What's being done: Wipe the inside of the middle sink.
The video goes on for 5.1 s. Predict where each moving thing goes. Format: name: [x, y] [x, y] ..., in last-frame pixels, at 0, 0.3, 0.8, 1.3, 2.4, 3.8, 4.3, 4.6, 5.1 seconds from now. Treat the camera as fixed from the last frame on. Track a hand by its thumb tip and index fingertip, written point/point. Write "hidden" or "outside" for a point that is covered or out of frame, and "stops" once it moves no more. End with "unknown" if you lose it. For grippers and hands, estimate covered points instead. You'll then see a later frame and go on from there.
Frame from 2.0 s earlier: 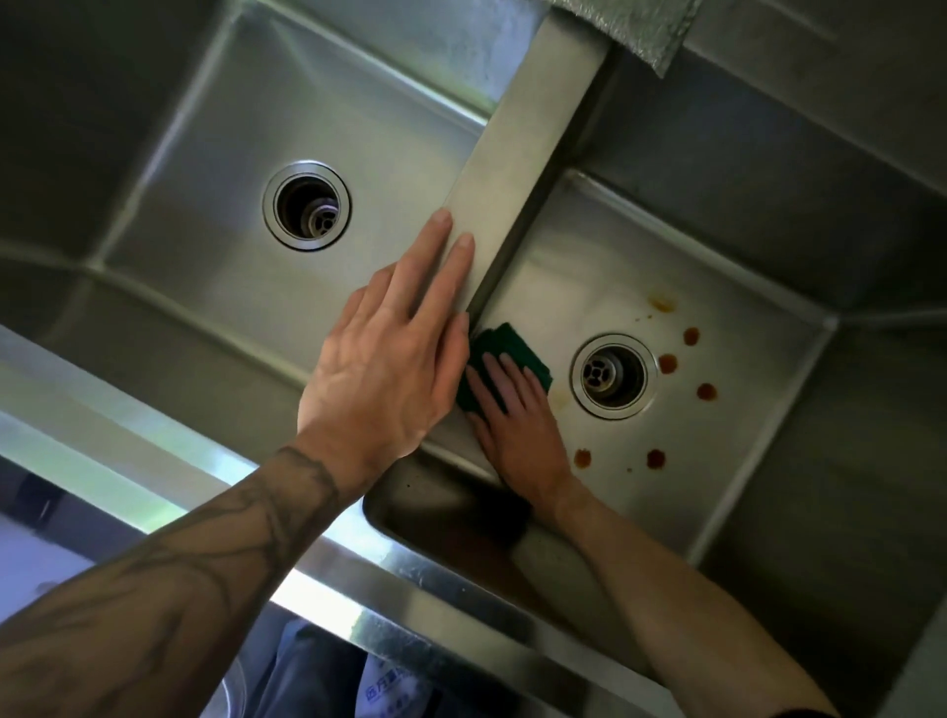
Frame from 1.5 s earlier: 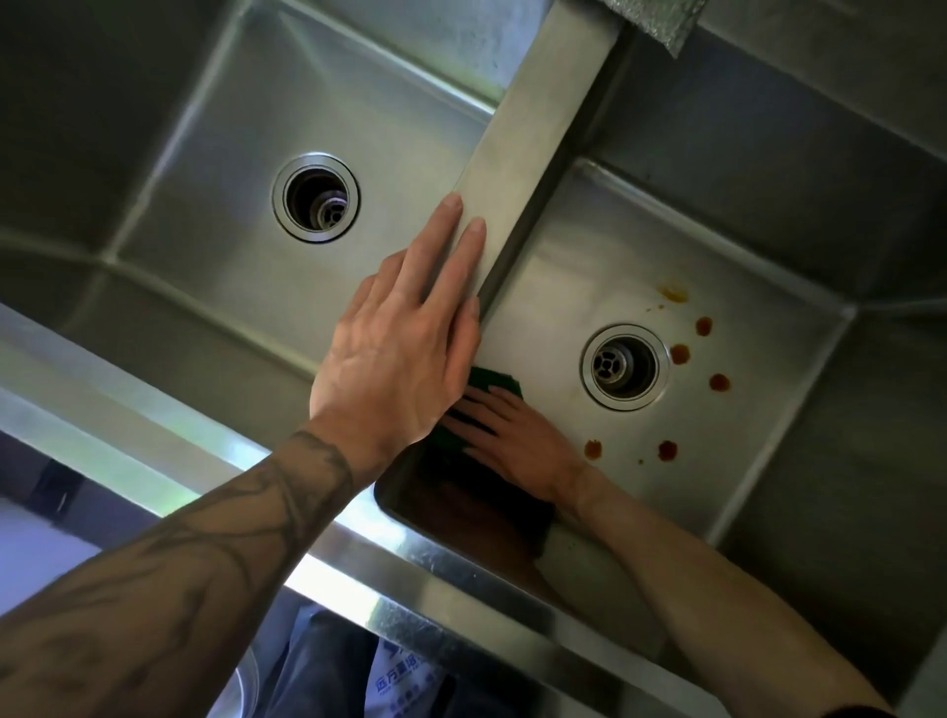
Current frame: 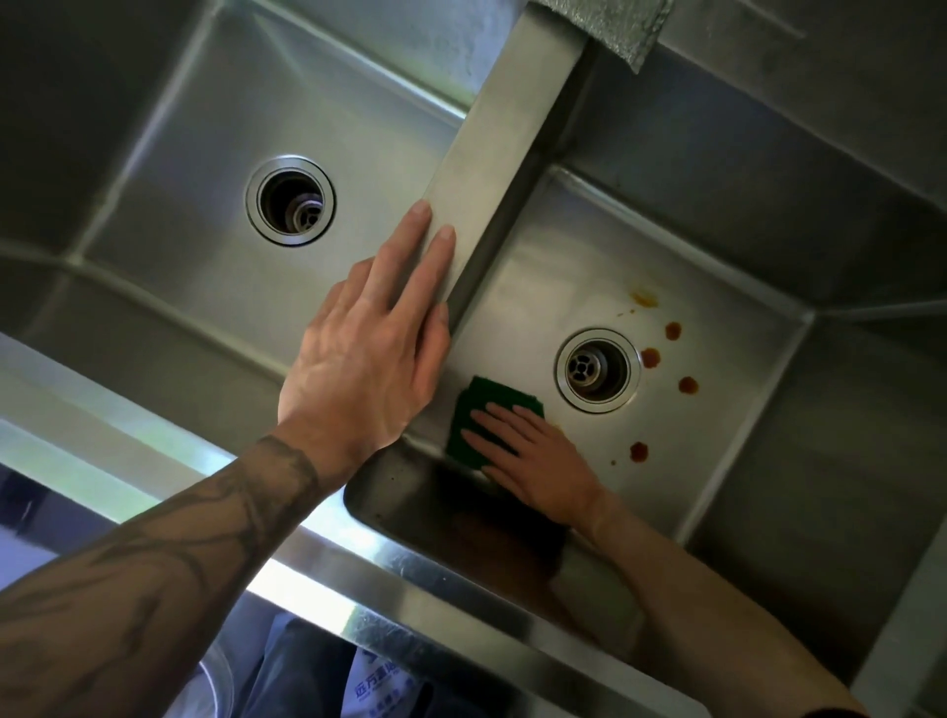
green scouring pad: [488, 419] [485, 403] [536, 427] [542, 413] [574, 416] [635, 433] [691, 435] [691, 428] [694, 401]
right hand: [484, 463]/[468, 427] [476, 446]/[468, 408] [529, 478]/[517, 438] [528, 456]/[526, 415] [556, 459]/[561, 417] [614, 465]/[627, 425] [672, 434]/[706, 416] [674, 430]/[710, 408] [678, 399]/[709, 379]

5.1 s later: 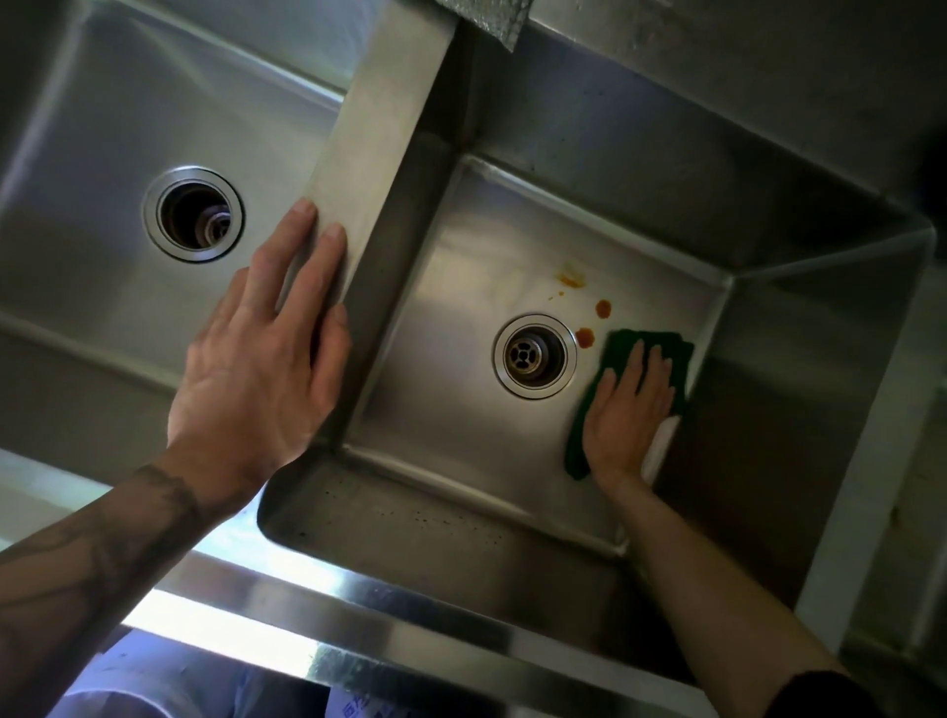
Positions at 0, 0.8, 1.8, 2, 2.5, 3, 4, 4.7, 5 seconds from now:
green scouring pad: [632, 376] [637, 350] [607, 379] [623, 334] [606, 340] [605, 336] [664, 312] [555, 271] [592, 275]
right hand: [616, 376]/[644, 353] [622, 352]/[649, 325] [588, 390]/[608, 359] [603, 339]/[625, 309] [585, 344]/[605, 313] [588, 349]/[602, 316] [660, 309]/[683, 291] [539, 286]/[548, 252] [572, 273]/[591, 247]

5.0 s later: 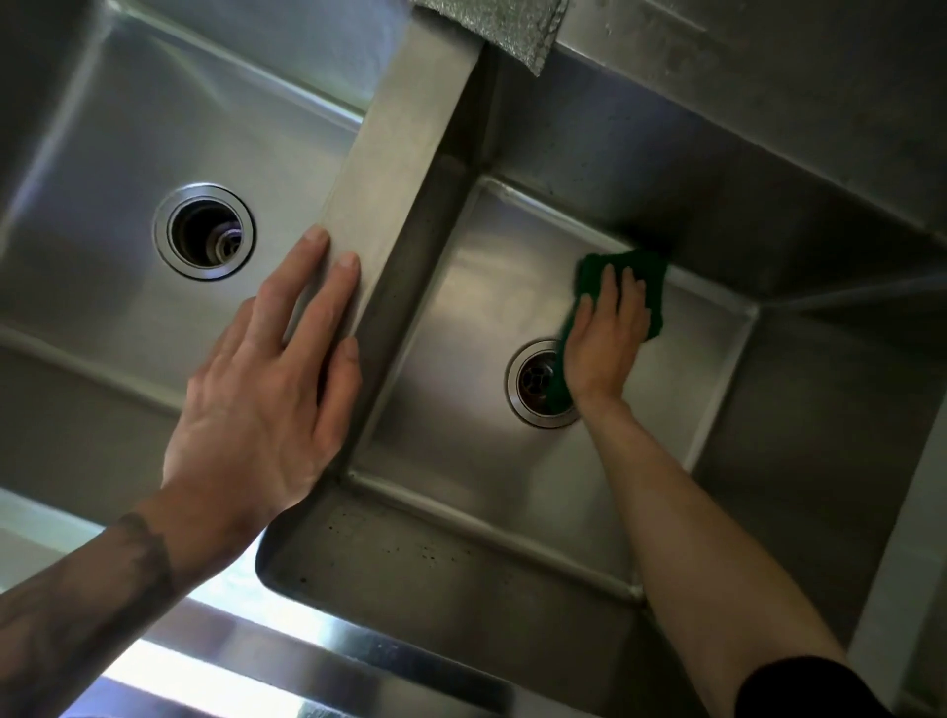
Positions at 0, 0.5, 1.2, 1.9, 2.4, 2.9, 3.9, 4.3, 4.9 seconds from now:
green scouring pad: [611, 301] [578, 310] [489, 264] [624, 333] [530, 394] [534, 399] [518, 391] [602, 365] [546, 273]
right hand: [590, 298]/[610, 271] [560, 329]/[569, 293] [470, 294]/[469, 253] [607, 338]/[627, 309] [528, 424]/[523, 374] [526, 419]/[527, 375] [519, 419]/[521, 374] [606, 354]/[612, 324] [531, 290]/[567, 255]

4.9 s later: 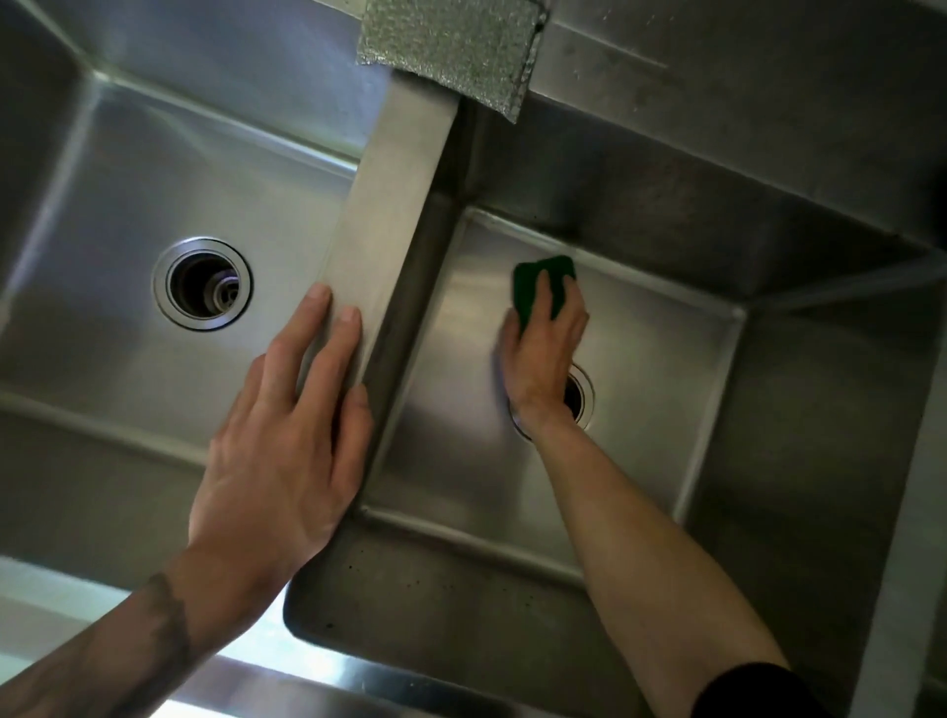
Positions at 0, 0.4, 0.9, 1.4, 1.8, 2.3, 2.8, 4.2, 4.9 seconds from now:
green scouring pad: [539, 295] [442, 278] [443, 237] [444, 226] [439, 254] [433, 257] [435, 251] [418, 322] [406, 350]
left hand: [355, 387]/[345, 309] [371, 340]/[367, 283] [370, 337]/[367, 283] [371, 339]/[370, 284] [368, 345]/[371, 287] [367, 343]/[369, 288] [366, 341]/[369, 287] [354, 331]/[372, 295] [356, 327]/[370, 295]
right hand: [525, 312]/[557, 275] [451, 246]/[481, 234] [465, 194]/[457, 188] [460, 185]/[465, 169] [455, 209]/[442, 204] [447, 217]/[442, 202] [428, 249]/[436, 225] [426, 307]/[417, 295] [404, 340]/[411, 308]

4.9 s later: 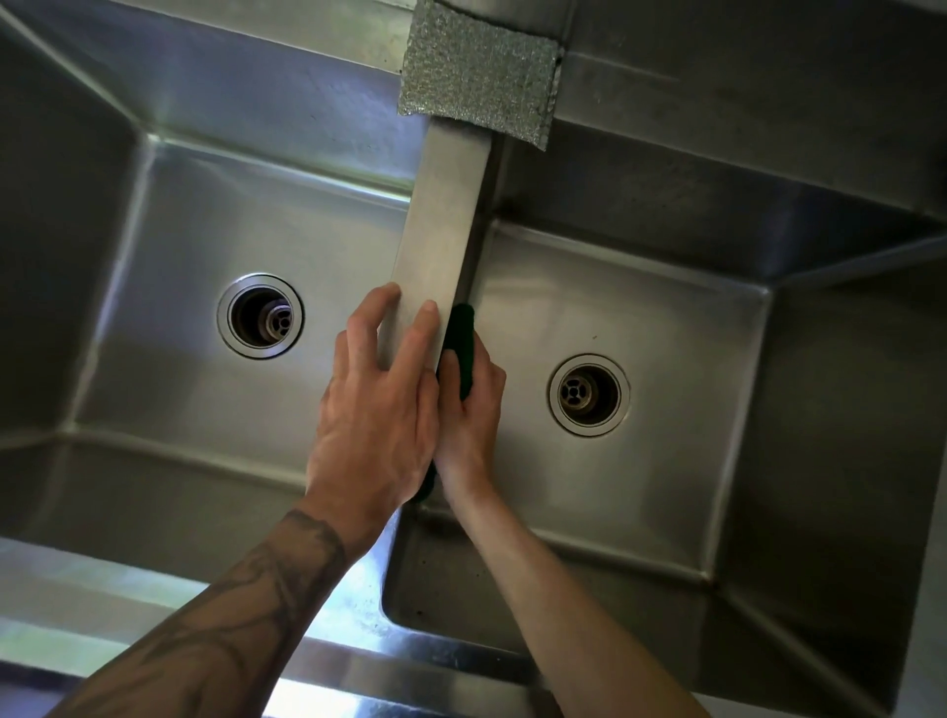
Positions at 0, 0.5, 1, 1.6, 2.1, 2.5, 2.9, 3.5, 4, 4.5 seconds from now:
green scouring pad: [456, 363] [453, 364] [451, 379] [445, 397] [443, 406] [442, 421] [440, 430] [430, 520] [452, 547] [465, 561]
left hand: [425, 353]/[423, 318] [425, 352]/[423, 317] [423, 356]/[423, 312] [427, 359]/[424, 321] [422, 360]/[416, 324] [423, 363]/[419, 318] [420, 354]/[415, 310] [375, 536]/[347, 465] [381, 566]/[346, 501] [380, 565]/[343, 503]
right hand: [453, 355]/[456, 324] [458, 350]/[451, 331] [443, 371]/[453, 340] [444, 379]/[451, 355] [442, 387]/[452, 367] [435, 402]/[452, 378] [432, 408]/[448, 384] [427, 491]/[432, 468] [429, 539]/[424, 527] [441, 557]/[425, 537]

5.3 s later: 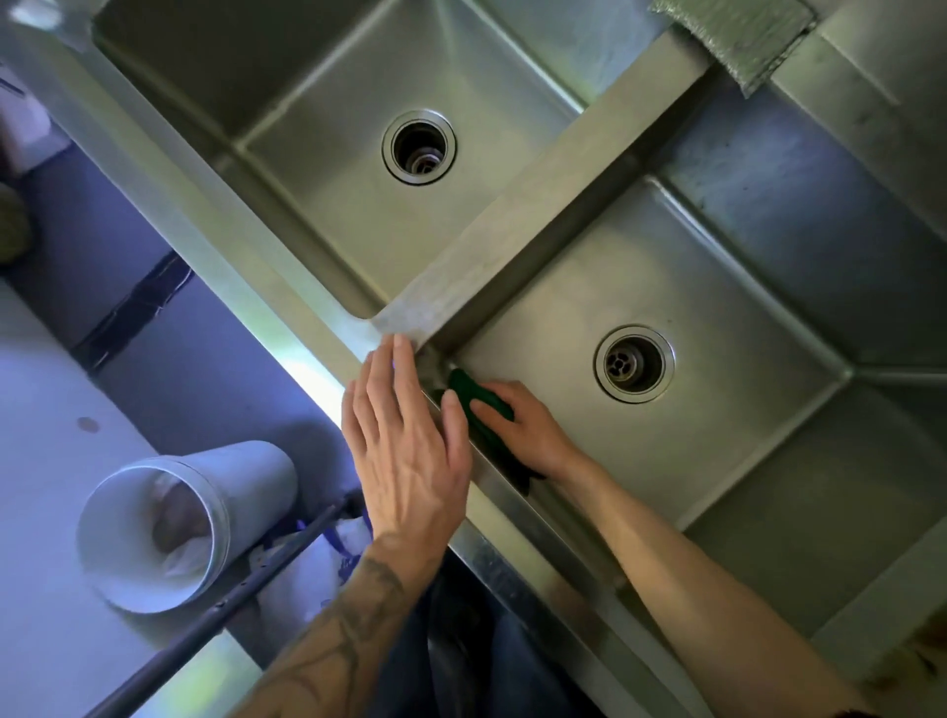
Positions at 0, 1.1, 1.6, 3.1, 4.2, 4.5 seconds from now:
green scouring pad: [484, 415] [513, 451] [519, 456] [560, 502] [590, 528] [590, 530]
right hand: [473, 401]/[463, 395] [506, 445]/[495, 425] [513, 448]/[503, 426] [557, 490]/[545, 469] [583, 511]/[571, 499] [584, 515]/[573, 502]

